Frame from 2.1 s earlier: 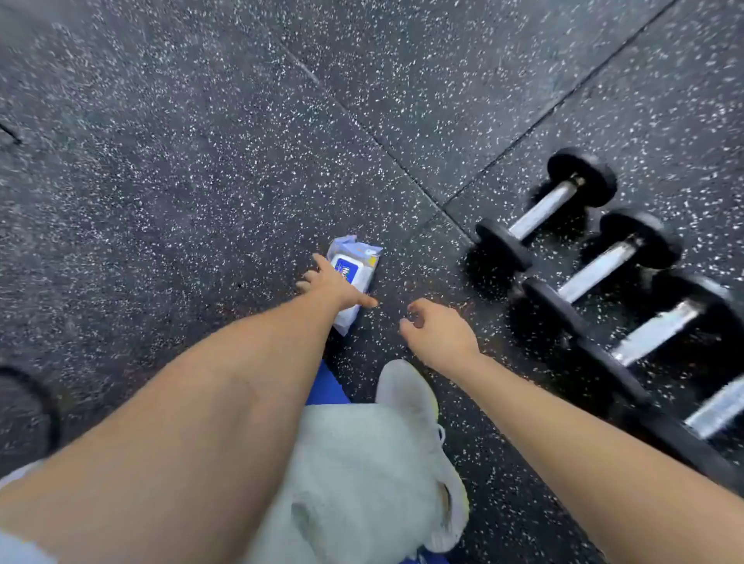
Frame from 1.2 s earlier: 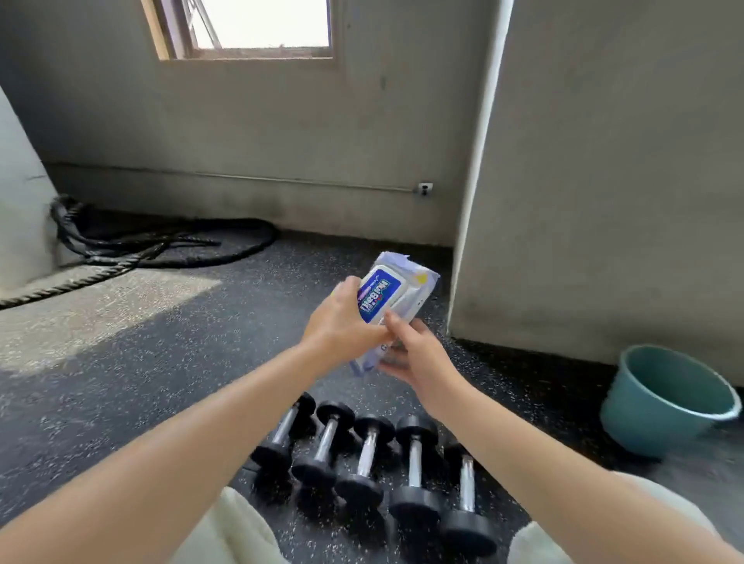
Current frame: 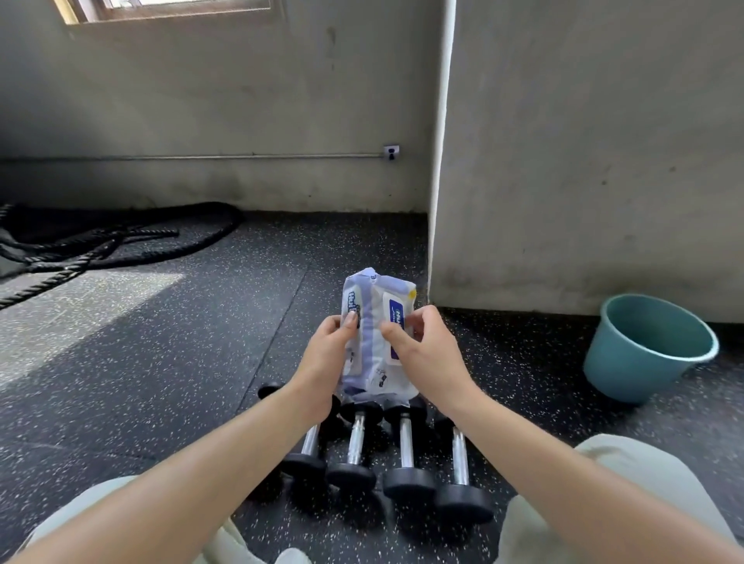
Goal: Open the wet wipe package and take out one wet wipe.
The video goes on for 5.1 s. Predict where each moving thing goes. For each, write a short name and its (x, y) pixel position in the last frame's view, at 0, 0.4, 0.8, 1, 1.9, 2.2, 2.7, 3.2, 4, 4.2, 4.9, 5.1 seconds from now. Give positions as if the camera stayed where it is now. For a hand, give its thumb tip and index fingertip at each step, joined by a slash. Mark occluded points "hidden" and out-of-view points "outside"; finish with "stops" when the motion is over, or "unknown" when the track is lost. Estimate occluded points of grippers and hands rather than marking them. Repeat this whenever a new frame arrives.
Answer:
purple and white wet wipe package: (377, 335) (367, 350) (367, 343) (365, 343) (375, 351) (377, 355) (380, 355) (374, 357) (380, 360) (381, 357) (350, 353) (345, 349)
white wet wipe: hidden hidden hidden hidden hidden hidden hidden hidden (397, 330) (396, 323) (442, 328) (419, 345)
left hand: (358, 307)/(365, 323) (359, 314)/(364, 324) (361, 310)/(367, 310) (367, 312)/(364, 317) (375, 320)/(368, 326) (380, 323)/(369, 329) (379, 316)/(373, 330) (373, 319)/(367, 333) (373, 315)/(374, 333) (371, 311)/(376, 332) (359, 319)/(358, 335) (347, 319)/(350, 341)
right hand: (382, 321)/(404, 327) (400, 324)/(404, 340) (379, 334)/(382, 330) (380, 336)/(385, 334) (388, 349)/(393, 348) (389, 352)/(393, 349) (404, 337)/(409, 336) (392, 339)/(399, 341) (402, 320)/(407, 319) (406, 309)/(408, 306) (449, 309)/(473, 308) (418, 321)/(413, 318)

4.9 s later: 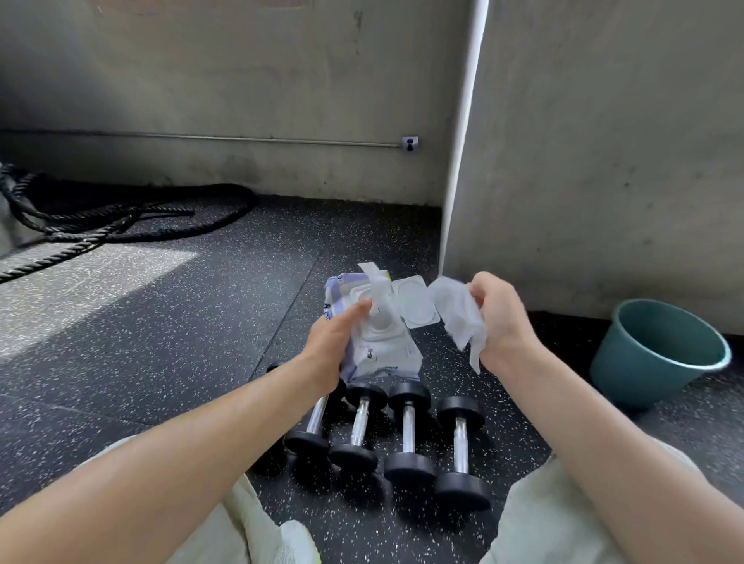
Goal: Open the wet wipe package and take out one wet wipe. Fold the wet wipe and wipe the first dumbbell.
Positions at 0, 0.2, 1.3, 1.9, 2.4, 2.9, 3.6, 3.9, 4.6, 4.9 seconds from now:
purple and white wet wipe package: (372, 329) (367, 325) (124, 502) (86, 549) hidden hidden hidden hidden hidden hidden
white wet wipe: (459, 314) (436, 329) (203, 481) (286, 403) (529, 363) (611, 339) (536, 370) (540, 380) (519, 354) (518, 360)
left hand: (378, 301)/(373, 319) (364, 301)/(366, 323) (122, 488)/(117, 523) (279, 374)/(282, 386) (518, 334)/(516, 340) (601, 305)/(599, 313) (537, 343)/(538, 356) (529, 337)/(539, 352) (508, 358)/(502, 330) (510, 351)/(504, 352)
right hand: (467, 296)/(492, 297) (437, 305)/(431, 303) (210, 456)/(218, 452) (295, 388)/(291, 385) (550, 335)/(542, 335) (648, 334)/(624, 329) (616, 330)/(613, 315) (553, 331)/(508, 352) (543, 342)/(533, 338) (538, 349)/(559, 330)

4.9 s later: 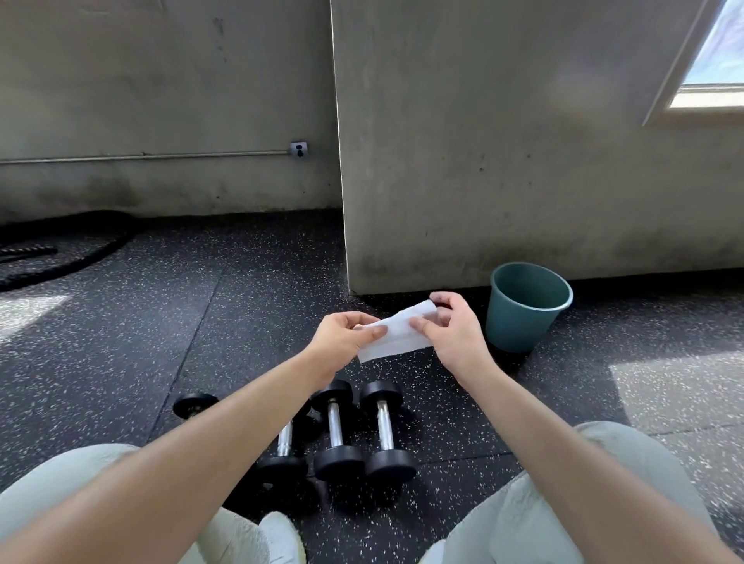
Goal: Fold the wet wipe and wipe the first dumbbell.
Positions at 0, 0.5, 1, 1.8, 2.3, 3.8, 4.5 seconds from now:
white wet wipe: (396, 333) (399, 357) (380, 358) (400, 315) (402, 392) (379, 425) (377, 413)
left hand: (387, 326)/(385, 329) (400, 346)/(397, 351) (373, 350)/(383, 349) (397, 309)/(393, 304) (370, 397)/(369, 392) (388, 474)/(370, 456) (388, 476)/(368, 457)
right hand: (411, 319)/(427, 299) (405, 318)/(414, 320) (398, 349)/(387, 345) (413, 310)/(410, 304) (409, 384)/(400, 387) (392, 433)/(386, 430) (384, 414)/(381, 418)

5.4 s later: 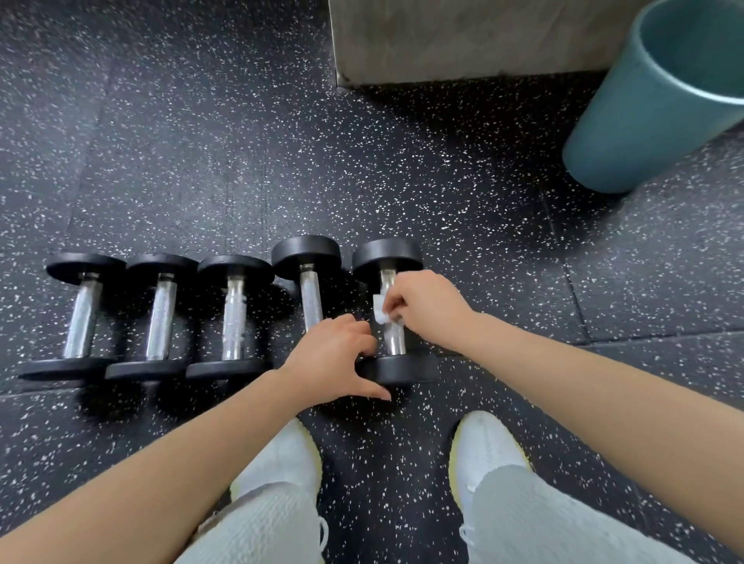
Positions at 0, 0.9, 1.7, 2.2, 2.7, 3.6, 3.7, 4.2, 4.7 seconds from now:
white wet wipe: (381, 308) (402, 334) (399, 321) (402, 299) (403, 303) (411, 308) (412, 311) (413, 315) (418, 325)
black dumbbell with chrome handle: (392, 313) (409, 309) (409, 312) (412, 312) (414, 311) (424, 311) stops
left hand: (393, 396)/(362, 364) (422, 387)/(398, 356) (413, 386)/(399, 348) (420, 390)/(400, 358) (418, 389)/(403, 359) (429, 388)/(421, 354) (428, 387)/(422, 353) (429, 388)/(425, 351) (431, 388)/(430, 349)
right hand: (400, 312)/(385, 316) (417, 333)/(404, 339) (417, 328)/(407, 332) (427, 309)/(411, 311) (425, 328)/(413, 316) (439, 331)/(423, 318) (434, 333)/(421, 321) (437, 331)/(427, 330) (444, 337)/(424, 326)

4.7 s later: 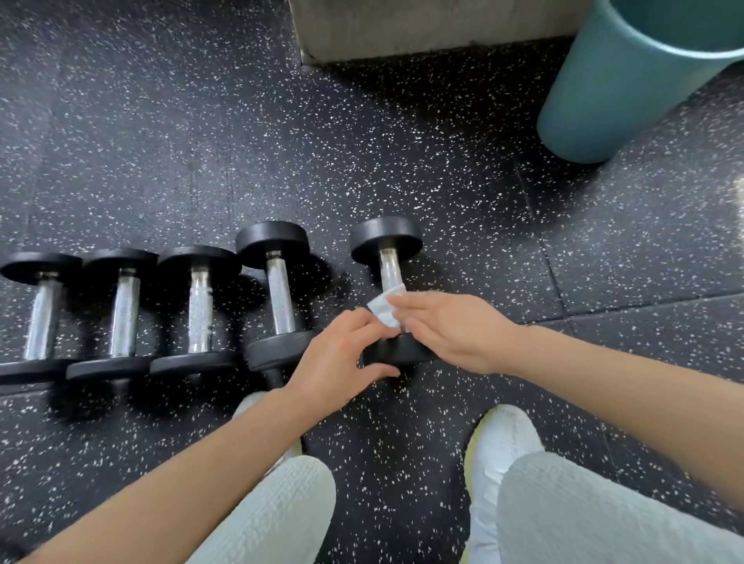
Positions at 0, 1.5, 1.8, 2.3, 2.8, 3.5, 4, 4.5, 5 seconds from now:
white wet wipe: (385, 307) (402, 287) (400, 314) (403, 313) (400, 294) (399, 269) (404, 271) (411, 267) (411, 272)
black dumbbell with chrome handle: (393, 291) (403, 291) (405, 289) (408, 289) (410, 289) (415, 288) (422, 288) stops
left hand: (399, 371)/(397, 331) (402, 368)/(399, 332) (410, 366)/(407, 330) (414, 363)/(413, 328) (417, 363)/(406, 332) (421, 363)/(418, 331) (419, 367)/(428, 328) (425, 364)/(438, 324) (428, 361)/(427, 332)
right hand: (409, 318)/(392, 308) (419, 289)/(407, 284) (416, 319)/(408, 321) (422, 312)/(408, 316) (416, 292)/(405, 299) (409, 289)/(412, 275) (418, 288)/(419, 280) (429, 291)/(433, 290) (426, 278)/(422, 284)

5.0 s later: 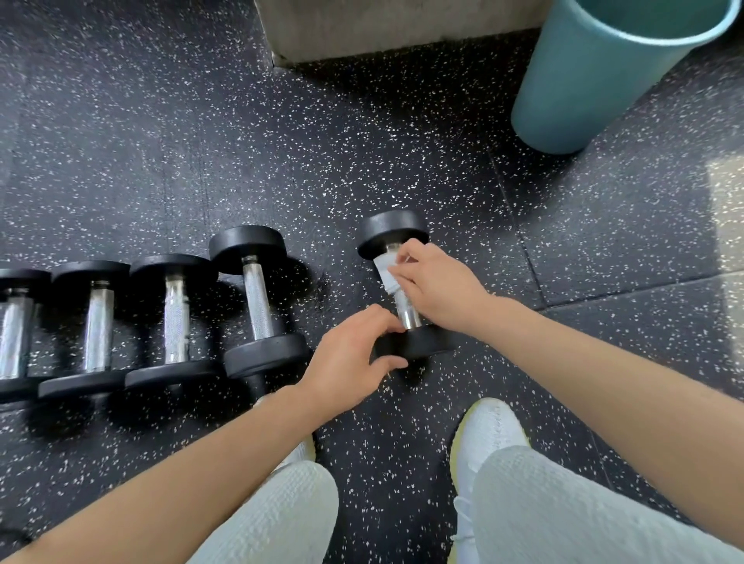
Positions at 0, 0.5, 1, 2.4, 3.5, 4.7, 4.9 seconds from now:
white wet wipe: (387, 271) (399, 291) (414, 301) (399, 265) (405, 260) (428, 281) (415, 257)
black dumbbell with chrome handle: (401, 285) (405, 285) (407, 285) (415, 284) (421, 282) (433, 281) (433, 282)
left hand: (406, 360)/(404, 330) (408, 364)/(407, 333) (409, 362)/(412, 330) (420, 361)/(416, 332) (421, 360)/(433, 325) (433, 356)/(445, 326) (433, 357)/(446, 320)
right hand: (402, 276)/(399, 282) (418, 284)/(403, 291) (430, 293)/(420, 296) (417, 263)/(404, 267) (415, 282)/(421, 278) (444, 302)/(433, 291) (430, 278)/(430, 270)

